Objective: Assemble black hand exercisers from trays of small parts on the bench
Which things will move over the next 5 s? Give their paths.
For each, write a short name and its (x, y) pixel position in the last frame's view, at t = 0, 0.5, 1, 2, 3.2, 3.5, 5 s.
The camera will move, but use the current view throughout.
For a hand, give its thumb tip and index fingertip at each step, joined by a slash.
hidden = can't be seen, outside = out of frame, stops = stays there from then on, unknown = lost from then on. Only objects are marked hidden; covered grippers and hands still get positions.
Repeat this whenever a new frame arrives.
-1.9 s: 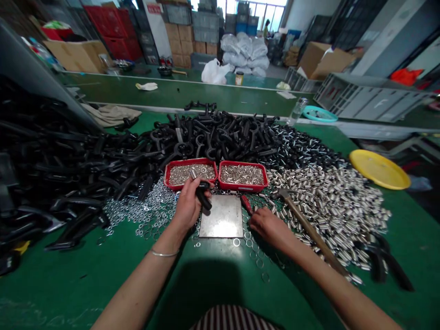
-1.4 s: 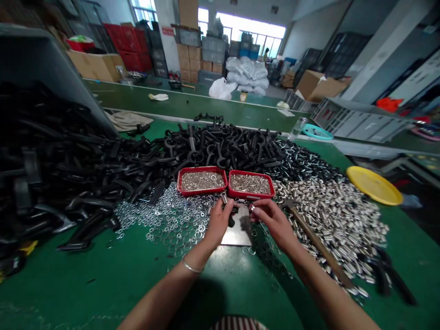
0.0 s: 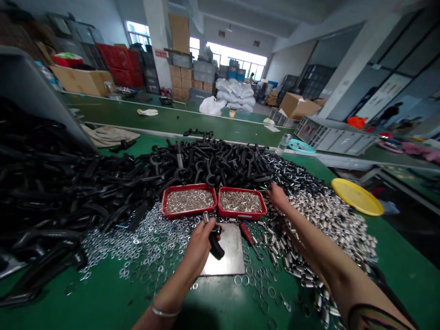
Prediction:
wooden-handled hammer: (313, 263) (313, 263) (313, 263) (313, 263) (313, 263) (313, 263) (295, 269)
short black exerciser handle: (215, 244) (226, 254) (224, 254) (226, 246) stops
silver metal sleeve: (206, 217) (220, 225) (218, 222) hidden (233, 236) (237, 240) (237, 240)
left hand: (216, 219)/(217, 223) (227, 226)/(229, 229) (225, 227)/(224, 231) (228, 232)/(229, 231) (232, 242)/(232, 243) (237, 207)/(236, 208) (228, 231)/(225, 235)
right hand: (269, 191)/(269, 190) (241, 251)/(237, 243) (234, 236)/(233, 249) (234, 241)/(228, 270) (235, 256)/(238, 265) (267, 265)/(264, 274) (274, 248)/(274, 252)

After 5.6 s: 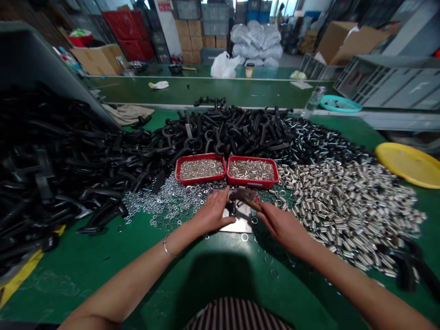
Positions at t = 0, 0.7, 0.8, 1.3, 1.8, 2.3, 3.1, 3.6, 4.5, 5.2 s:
wooden-handled hammer: (275, 221) (274, 217) (278, 222) (280, 240) stops
short black exerciser handle: (231, 210) (231, 207) (227, 209) (238, 229) (245, 233) (244, 244) (240, 225) (232, 237) (233, 224) (233, 224)
black hooked exerciser handle: hidden hidden hidden hidden (181, 133) (225, 230) (228, 205) (230, 213) (222, 213) (227, 203)
left hand: (234, 220)/(231, 187) (234, 218)/(229, 191) (233, 212)/(223, 191) (190, 151)/(198, 142) (191, 138)/(184, 132) (234, 211)/(237, 218) (231, 197)/(231, 196) (242, 228)/(231, 212) (240, 165)/(240, 165) (230, 203)/(229, 206)
right hand: (259, 214)/(256, 209) (261, 205)/(260, 200) (261, 204)/(258, 197) (251, 211)/(243, 217) (250, 207)/(249, 214) (245, 213)/(249, 223) (240, 200)/(243, 209) (230, 215)/(230, 220) (248, 162)/(248, 162) (240, 194)/(242, 198)

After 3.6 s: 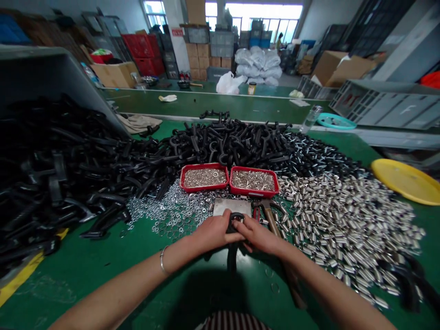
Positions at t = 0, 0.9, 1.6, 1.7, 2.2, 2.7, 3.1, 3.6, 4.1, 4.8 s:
wooden-handled hammer: (282, 249) (282, 249) (282, 249) (282, 249) (282, 249) (293, 239) (306, 242) (330, 237) stops
short black exerciser handle: (233, 246) (234, 232) (234, 232) (234, 232) (239, 226) (240, 230) (238, 229) (229, 232) (228, 225) (228, 225)
black hooked exerciser handle: (232, 221) (224, 221) (229, 211) (229, 211) (229, 214) (234, 214) (240, 218) (243, 223) stops
red-handled screwdriver: (256, 214) (256, 214) (256, 214) (256, 214) (256, 214) (256, 214) (256, 214) (255, 209) (262, 194) hidden
left hand: (244, 237)/(233, 220) (243, 175)/(242, 174) (233, 212)/(231, 215) (232, 211)/(231, 214) (242, 238)/(237, 219) (233, 234)/(238, 219) (233, 227)/(237, 209) (233, 228)/(230, 211) (217, 199)/(218, 194) (214, 190)/(214, 190)
right hand: (233, 223)/(233, 228) (250, 172)/(251, 172) (243, 202)/(244, 207) (243, 203)/(244, 207) (254, 207)/(260, 203) (274, 222)/(273, 214) (288, 215)/(287, 212) (251, 213)/(260, 215) (259, 197)/(264, 192) (214, 176)/(215, 176)

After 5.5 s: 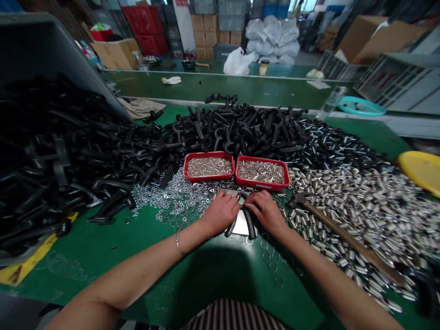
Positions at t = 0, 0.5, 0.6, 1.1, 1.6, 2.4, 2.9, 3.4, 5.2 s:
wooden-handled hammer: (345, 237) (345, 237) (345, 237) (343, 238) (338, 232) (291, 248) (286, 246) (291, 218) hidden
short black exerciser handle: (232, 223) (232, 223) (232, 223) (232, 223) (232, 223) (232, 223) (232, 223) (232, 219) (104, 254)
black hooked exerciser handle: (248, 217) (249, 218) (248, 218) (248, 217) (248, 217) (248, 217) (248, 217) (247, 220) (126, 249)
left hand: (238, 208)/(235, 209) (225, 194)/(227, 191) (216, 186)/(219, 185) (199, 166)/(200, 167) (211, 173)/(211, 175) (237, 190)/(238, 193) (241, 194)/(239, 196) (233, 204)/(234, 199) (109, 234)/(118, 227)
right hand: (246, 205)/(246, 207) (241, 208)/(241, 208) (241, 208)/(241, 209) (291, 210)/(289, 203) (311, 215)/(314, 216) (276, 214)/(270, 224) (274, 216)/(268, 225) (268, 196)/(266, 202) unknown

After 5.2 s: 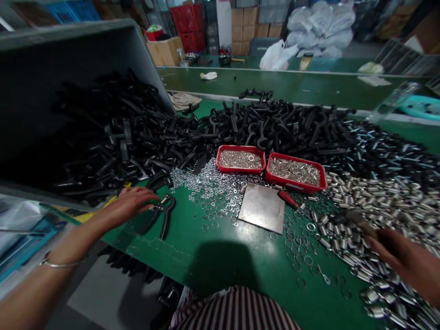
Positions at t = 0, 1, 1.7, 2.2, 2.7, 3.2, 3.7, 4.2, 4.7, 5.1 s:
red-handled screwdriver: (287, 198) (281, 219) (289, 233) (294, 244) stops
black hooked exerciser handle: hidden hidden hidden hidden hidden hidden hidden (192, 152) (210, 189) (210, 189)
silver metal sleeve: hidden hidden (270, 215) (288, 198) (280, 190) (282, 194) (294, 187) (279, 192) (279, 192) (283, 195)
left hand: (157, 202)/(162, 199) (216, 189)/(220, 188) (224, 200)/(223, 201) (249, 190)/(250, 189) (276, 190)/(277, 189) (279, 194)/(279, 193) (236, 163)/(241, 159) (194, 154)/(189, 150) (176, 172)/(179, 168) (171, 172)/(166, 168)

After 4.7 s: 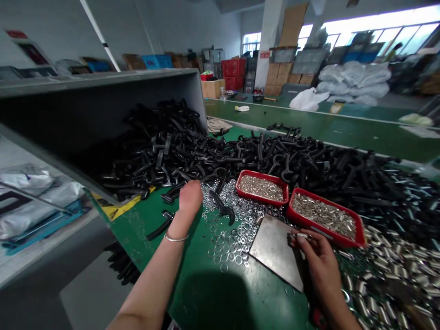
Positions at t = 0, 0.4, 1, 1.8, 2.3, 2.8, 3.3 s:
short black exerciser handle: hidden (181, 178) (284, 231) (270, 226) (281, 235) (286, 232) (282, 242)
silver metal sleeve: (302, 236) (306, 240) (311, 239) (269, 199) (281, 210) (283, 218) (281, 218)
left hand: (197, 188)/(200, 185) (193, 187)/(189, 182) (287, 236)/(286, 221) (279, 206)/(278, 210) (292, 214)/(292, 220) (293, 223)/(295, 228) (290, 222)/(290, 224)
right hand: (301, 238)/(302, 232) (305, 239)/(306, 236) (312, 240)/(312, 236) (295, 297)/(294, 299) (307, 308)/(306, 311) (309, 275)/(306, 275) (296, 237)/(296, 240)

